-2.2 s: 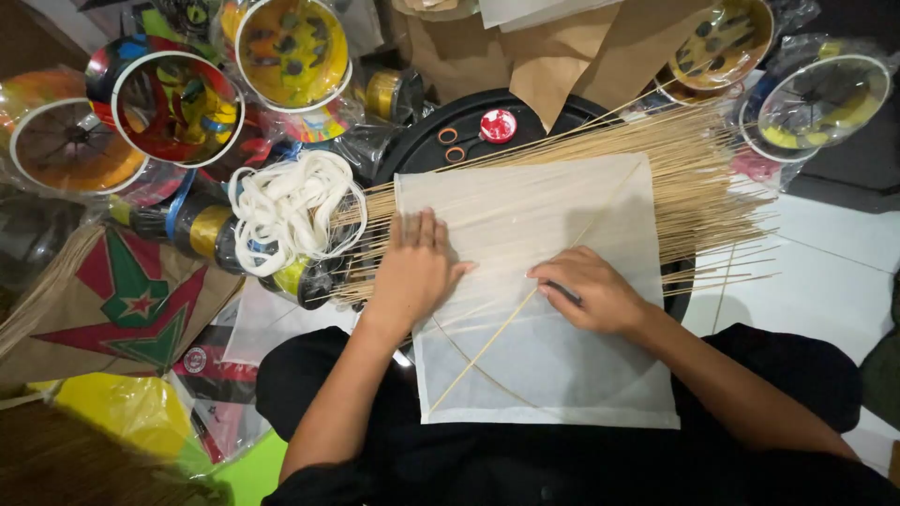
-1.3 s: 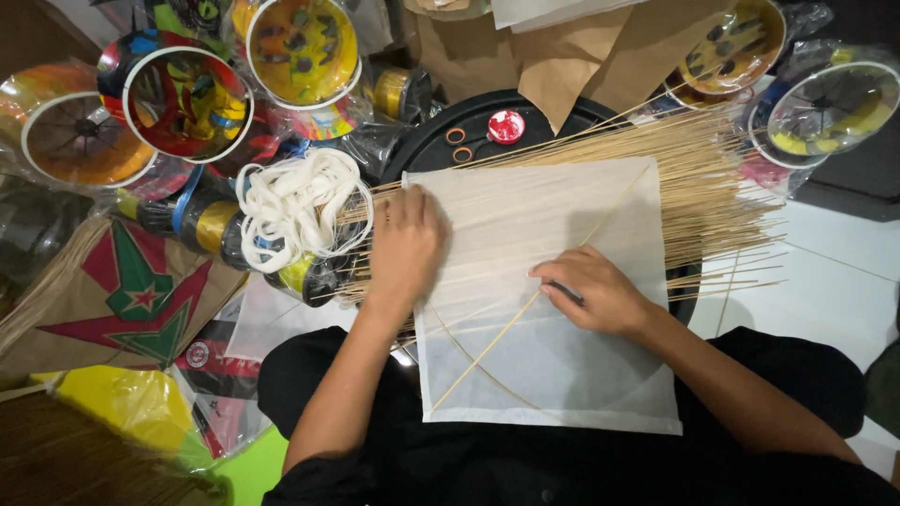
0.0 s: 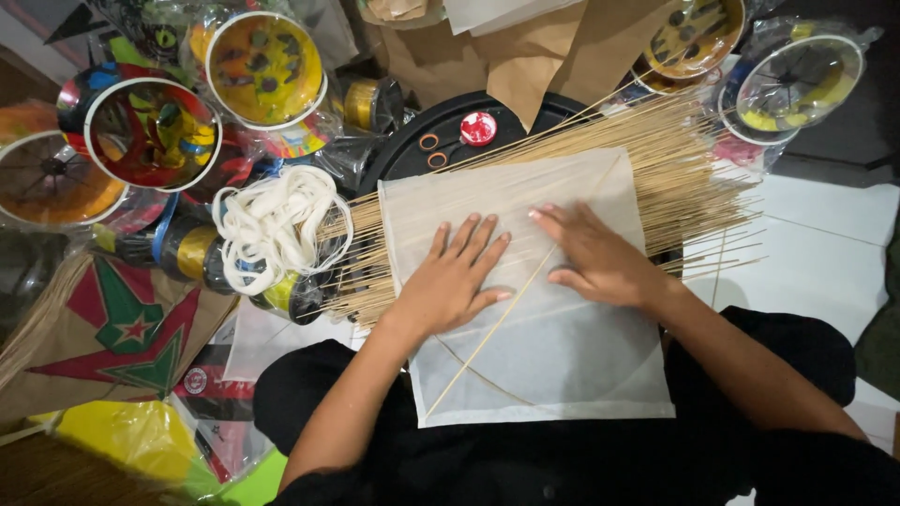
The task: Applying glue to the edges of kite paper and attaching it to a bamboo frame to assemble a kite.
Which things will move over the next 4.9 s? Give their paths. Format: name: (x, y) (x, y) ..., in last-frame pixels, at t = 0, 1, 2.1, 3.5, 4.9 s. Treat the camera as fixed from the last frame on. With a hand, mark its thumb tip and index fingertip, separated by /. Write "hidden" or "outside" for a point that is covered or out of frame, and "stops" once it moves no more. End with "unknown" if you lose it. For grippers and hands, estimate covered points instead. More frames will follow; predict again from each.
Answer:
left hand: (507, 294)/(506, 234) (506, 335)/(499, 275) (483, 292)/(481, 244) (467, 267)/(444, 218) (443, 248)/(424, 205)
right hand: (546, 278)/(533, 213) (536, 299)/(524, 235) (535, 301)/(523, 237) (555, 311)/(539, 249) (445, 209)/(431, 177)

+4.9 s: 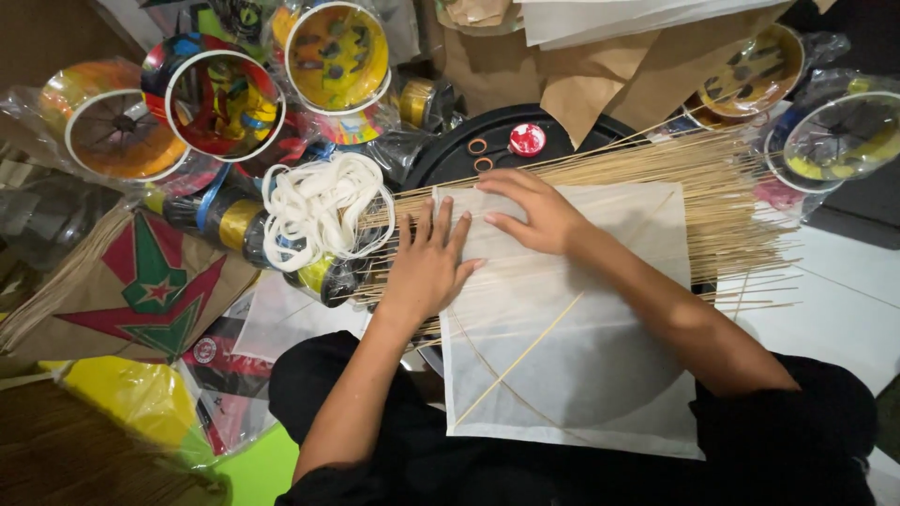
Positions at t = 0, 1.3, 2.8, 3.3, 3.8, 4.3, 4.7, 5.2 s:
right hand: (490, 220)/(480, 188) (450, 211)/(440, 189) (448, 206)/(437, 175) (448, 215)/(434, 170) (453, 207)/(443, 168) (451, 213)/(447, 189) (454, 211)/(448, 186) (451, 208)/(447, 182)

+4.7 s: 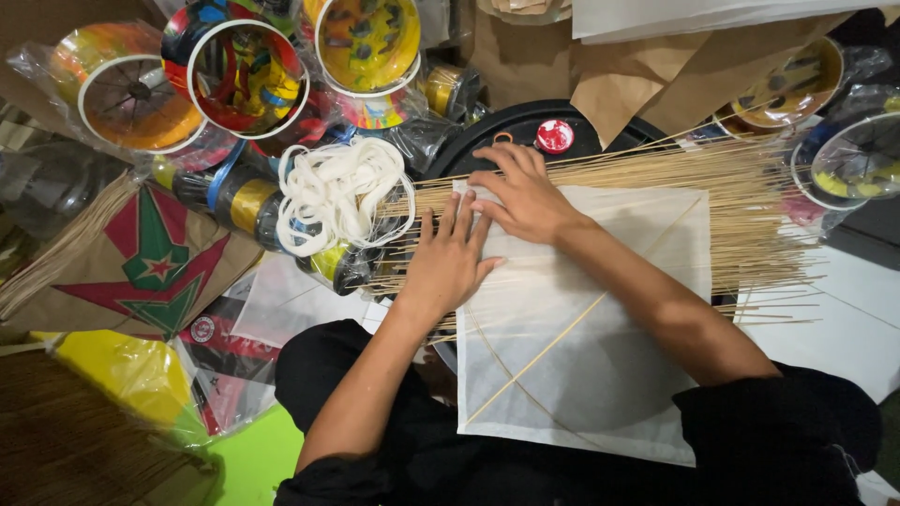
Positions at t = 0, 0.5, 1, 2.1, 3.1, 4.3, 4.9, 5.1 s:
right hand: (475, 207)/(470, 180) (473, 203)/(470, 176) (481, 209)/(474, 167) (492, 211)/(486, 181) (514, 212)/(517, 186) (554, 210)/(547, 187) (521, 215)/(514, 183) (509, 220)/(499, 193)

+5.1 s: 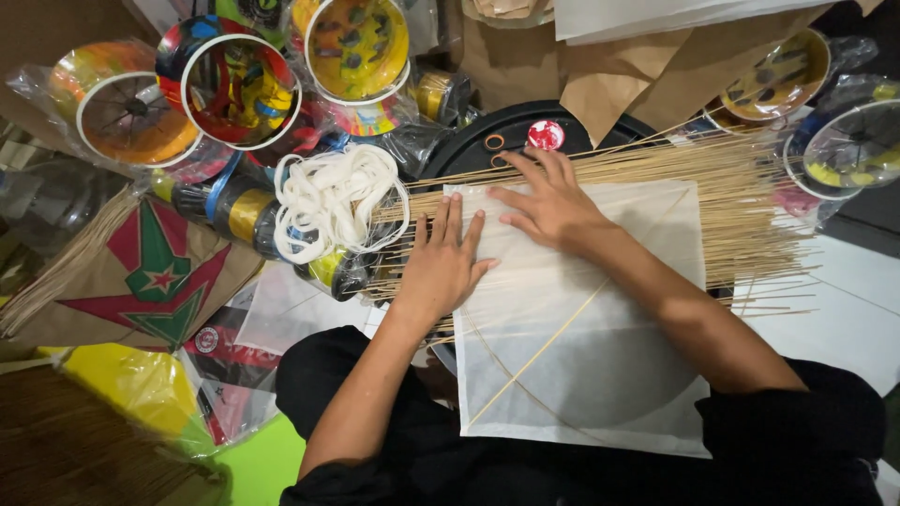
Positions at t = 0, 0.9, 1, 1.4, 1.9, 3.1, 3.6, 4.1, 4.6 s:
left hand: (494, 258)/(479, 212) (495, 260)/(480, 214) (494, 260)/(479, 214) (493, 261)/(478, 214) (492, 260)/(478, 214) (494, 260)/(474, 211) (545, 327)/(557, 274) (511, 267)/(497, 216) (512, 260)/(480, 213)
right hand: (502, 220)/(491, 193) (485, 218)/(481, 186) (483, 228)/(474, 198) (480, 215)/(474, 184) (495, 218)/(486, 191) (527, 244)/(521, 191) (564, 228)/(564, 182) (553, 241)/(559, 195) (553, 241)/(557, 198)

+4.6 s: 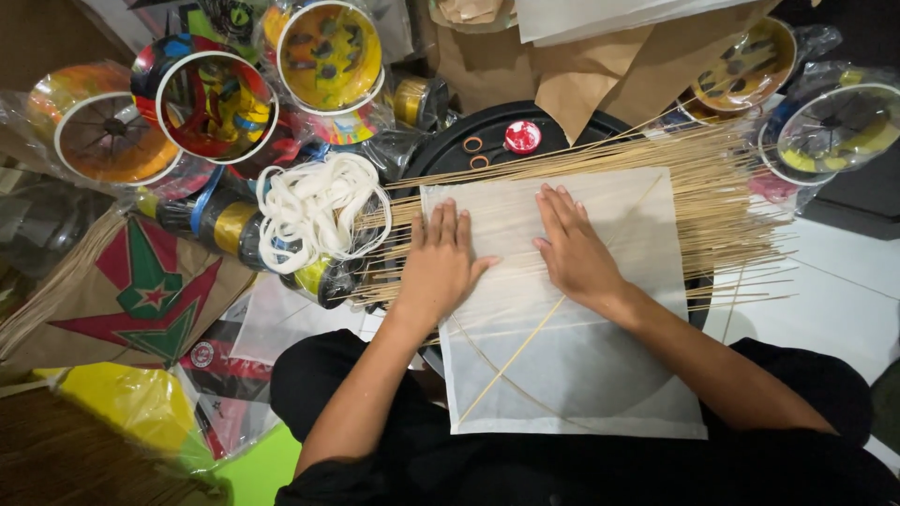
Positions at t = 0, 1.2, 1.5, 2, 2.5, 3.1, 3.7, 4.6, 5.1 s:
small red glue container: (522, 138) (522, 138) (522, 138) (522, 138) (522, 138) (522, 138) (519, 135) (485, 157) (475, 176)
left hand: (496, 257)/(463, 212) (489, 244)/(439, 212) (480, 238)/(427, 208) (477, 232)/(423, 205) (418, 202)/(402, 164) (427, 204)/(410, 160) (419, 205)/(413, 167) (464, 200)/(458, 150) (481, 204)/(468, 152)
right hand: (537, 236)/(539, 193) (499, 218)/(498, 172) (461, 207)/(447, 170) (448, 200)/(434, 177) (448, 197)/(430, 175) (443, 194)/(425, 173) (518, 138)/(515, 110) (488, 181)/(486, 157) (480, 199)/(487, 162)

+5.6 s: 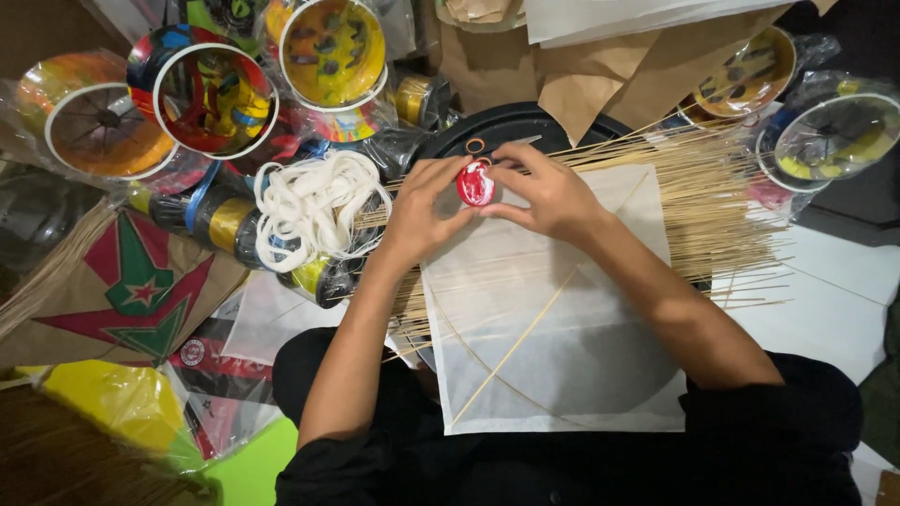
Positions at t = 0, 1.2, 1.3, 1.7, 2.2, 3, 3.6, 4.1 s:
small red glue container: (475, 184) (472, 235) (475, 239) stops
left hand: (481, 211)/(474, 157) (467, 259)/(478, 215) (469, 262)/(480, 220) (470, 268)/(478, 228) stops

